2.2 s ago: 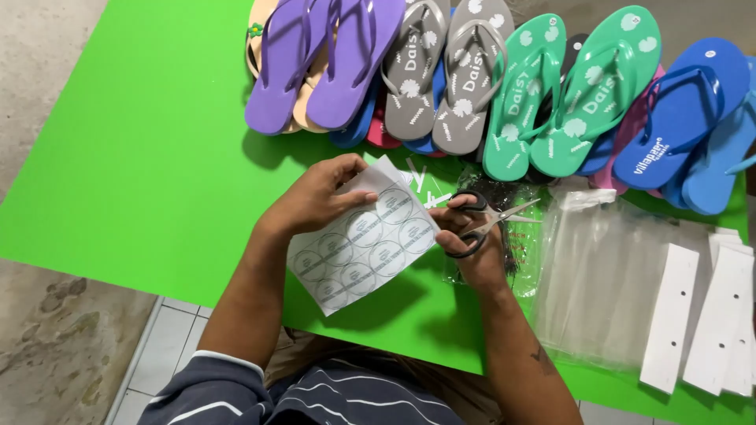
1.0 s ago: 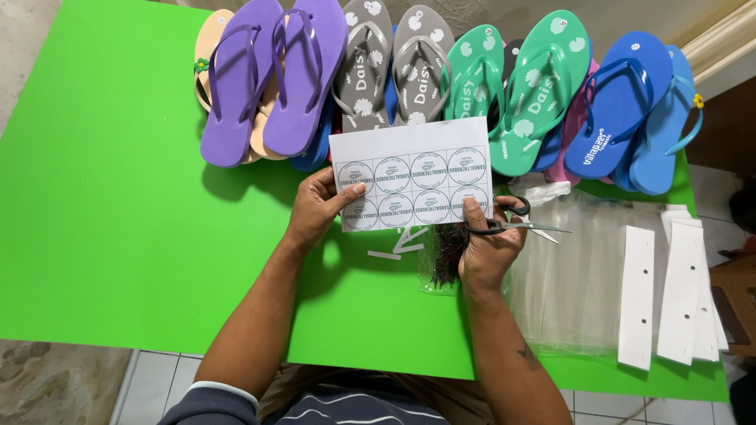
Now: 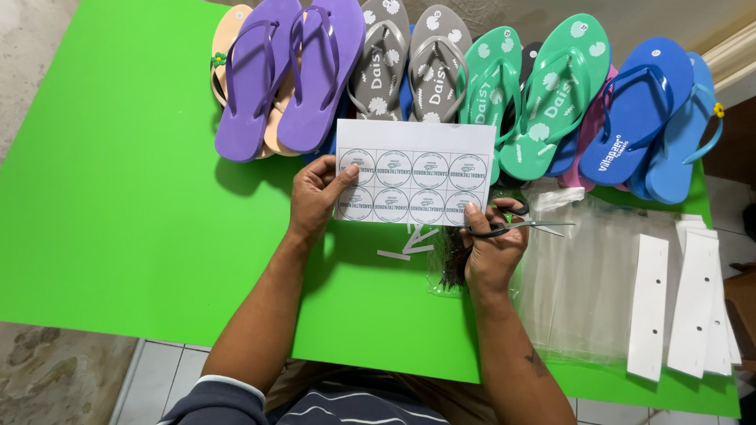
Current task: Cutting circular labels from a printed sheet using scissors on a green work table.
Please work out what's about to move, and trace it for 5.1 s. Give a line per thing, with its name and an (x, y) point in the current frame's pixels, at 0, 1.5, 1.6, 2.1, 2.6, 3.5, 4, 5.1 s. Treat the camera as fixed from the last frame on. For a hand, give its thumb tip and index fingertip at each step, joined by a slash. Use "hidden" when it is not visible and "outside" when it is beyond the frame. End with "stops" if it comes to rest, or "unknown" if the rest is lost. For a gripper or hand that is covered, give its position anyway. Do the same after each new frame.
white sheet of printed circular labels: (413, 172) (337, 152) (332, 149) (365, 167) (378, 171) (378, 172) (374, 170) (372, 168)
black-handled scissors: (517, 222) (439, 229) (419, 242) (414, 248) (415, 245) (415, 243) stops
left hand: (358, 168)/(355, 165) (373, 185)/(383, 199) (370, 181)/(380, 193) (401, 209)/(394, 200) (402, 206)/(407, 200) (410, 209)/(407, 198) (402, 202)/(405, 195) (397, 197)/(405, 192)
right hand: (472, 203)/(498, 203) (425, 243)/(416, 262) (412, 258)/(406, 277) (404, 252)/(400, 280) (406, 247)/(403, 282) (406, 247)/(406, 282) (402, 247)/(407, 282) (399, 246)/(409, 281)

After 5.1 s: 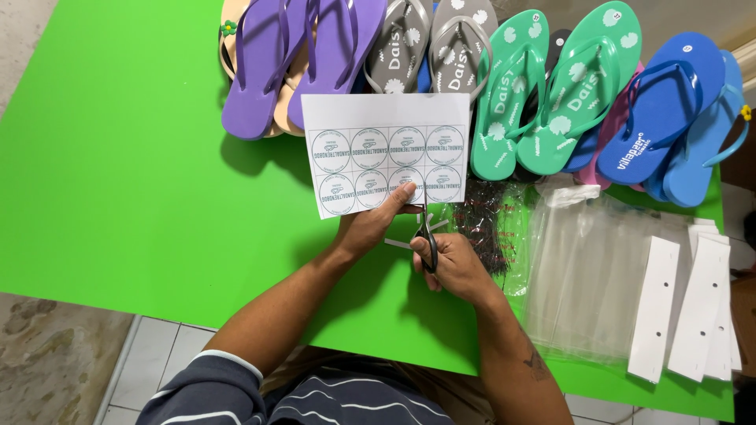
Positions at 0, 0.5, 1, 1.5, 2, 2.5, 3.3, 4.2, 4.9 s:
white sheet of printed circular labels: (387, 152) (401, 158) (399, 157) (398, 158) (397, 158) (394, 156) (411, 166) (407, 166) (413, 169)
black-handled scissors: (425, 228) (431, 228) (430, 226) (431, 225) (430, 225) (430, 224) (440, 222) stops
left hand: (413, 184)/(419, 180) (429, 206)/(422, 190) (430, 201)/(425, 185) (428, 202)/(425, 188) (429, 199)/(425, 184) (427, 180)/(422, 193) (428, 197)/(415, 168) stops
right hand: (410, 235)/(417, 271) (420, 233)/(418, 268) (417, 233)/(417, 268) (417, 231)/(419, 266) (416, 233)/(419, 267) (414, 232)/(419, 267) (429, 226)/(421, 261) stops

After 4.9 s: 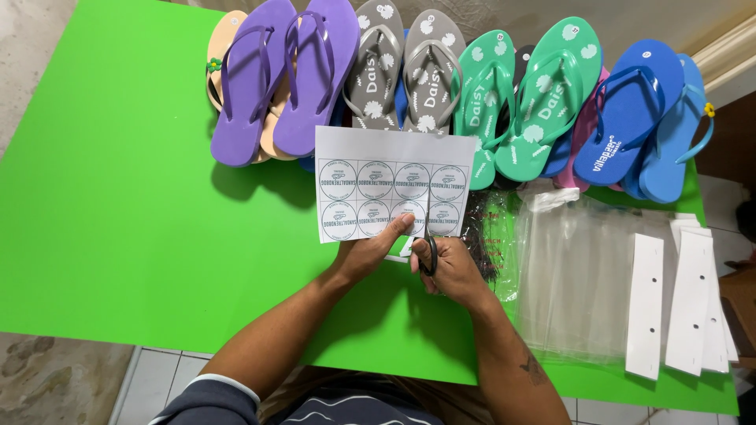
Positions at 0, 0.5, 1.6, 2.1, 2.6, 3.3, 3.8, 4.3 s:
black-handled scissors: (426, 234) (432, 230) (430, 229) (430, 229) (435, 226) stops
left hand: (414, 213)/(404, 189) (422, 212)/(412, 200) (418, 213)/(408, 191) (416, 213)/(407, 193) (424, 216)/(416, 207) (423, 217)/(422, 206) stops

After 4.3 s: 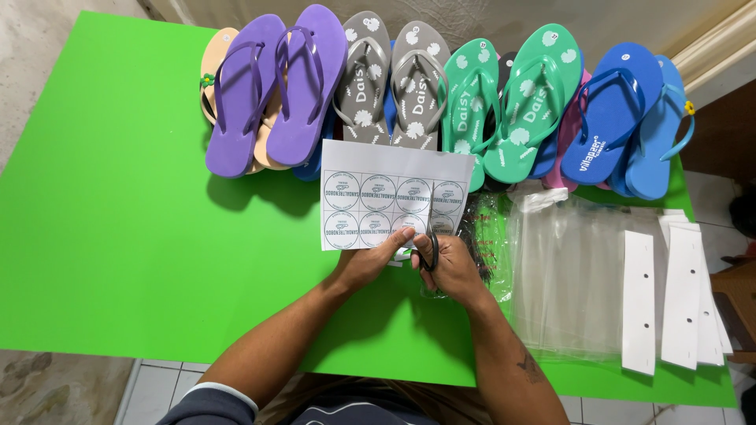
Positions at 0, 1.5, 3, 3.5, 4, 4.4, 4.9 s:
white sheet of printed circular labels: (395, 196) (396, 199) (404, 202) stops
black-handled scissors: (429, 228) (435, 224) (443, 221) (442, 221) (443, 221) (452, 220) (450, 218)
left hand: (417, 213)/(414, 205) (419, 210)/(423, 210) (426, 211)/(425, 210) (433, 219)/(428, 211) (435, 223)/(430, 214) stops
right hand: (415, 233)/(413, 271) (419, 227)/(426, 276) (430, 223)/(436, 272) (428, 221)/(436, 270) (427, 222)/(436, 267) (437, 218)/(440, 268) (438, 217)/(440, 270)

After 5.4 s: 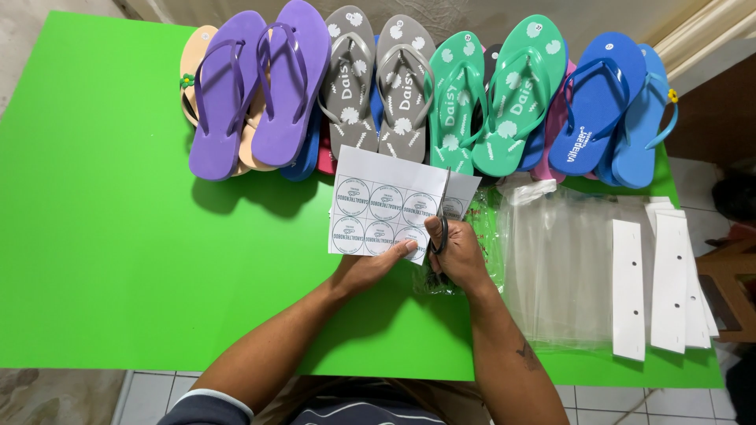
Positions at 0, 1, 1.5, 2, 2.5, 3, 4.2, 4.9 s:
white sheet of printed circular labels: (386, 203) (354, 192) (222, 233) (153, 247) stops
black-handled scissors: (441, 214) (451, 211) (511, 207) (512, 211) (483, 208) (489, 212) (474, 216) (477, 212)
paper strip with two circular labels: (458, 201) (458, 201) (458, 201) (458, 201) (436, 220) (376, 199) (353, 200) (362, 199)
left hand: (427, 231)/(416, 212) (396, 226)/(392, 218) (274, 225)/(278, 233) (327, 268)/(333, 256) (411, 221)/(398, 197) (390, 201)/(385, 203) (388, 203)/(389, 213) (391, 209)/(393, 214)
right hand: (426, 214)/(432, 266) (444, 206)/(423, 241) (479, 190)/(475, 193) (473, 190)/(495, 187) (445, 208)/(481, 189) (444, 199)/(459, 190) (426, 213)/(450, 194) (429, 212)/(453, 191)

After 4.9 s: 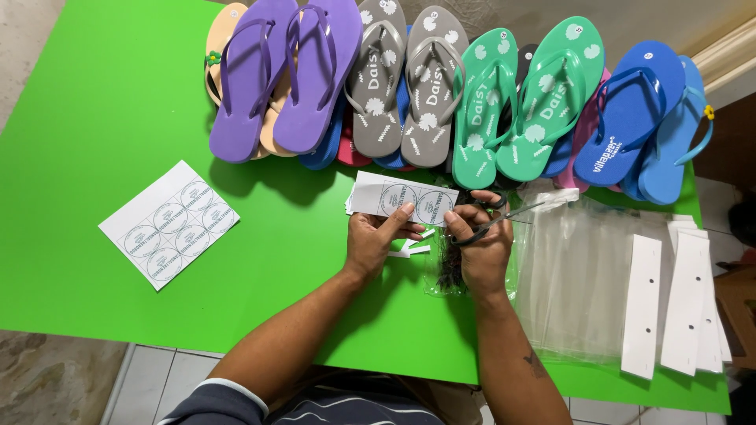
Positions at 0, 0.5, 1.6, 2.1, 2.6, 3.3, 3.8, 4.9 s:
black-handled scissors: (499, 217) (501, 221) (419, 240) (417, 240) stops
left hand: (412, 206)/(413, 212) (399, 198)/(402, 203) (406, 208)/(403, 202) (403, 206)/(401, 200) (404, 207)/(400, 201) (403, 205)/(401, 201) (402, 204)/(401, 202) (408, 198)/(399, 195)
right hand: (449, 213)/(475, 194) (465, 209)/(465, 198) (410, 246)/(405, 273) (408, 246)/(406, 274) (408, 245)/(405, 274) (406, 245)/(406, 277) (403, 244)/(406, 278) (397, 248)/(406, 280)

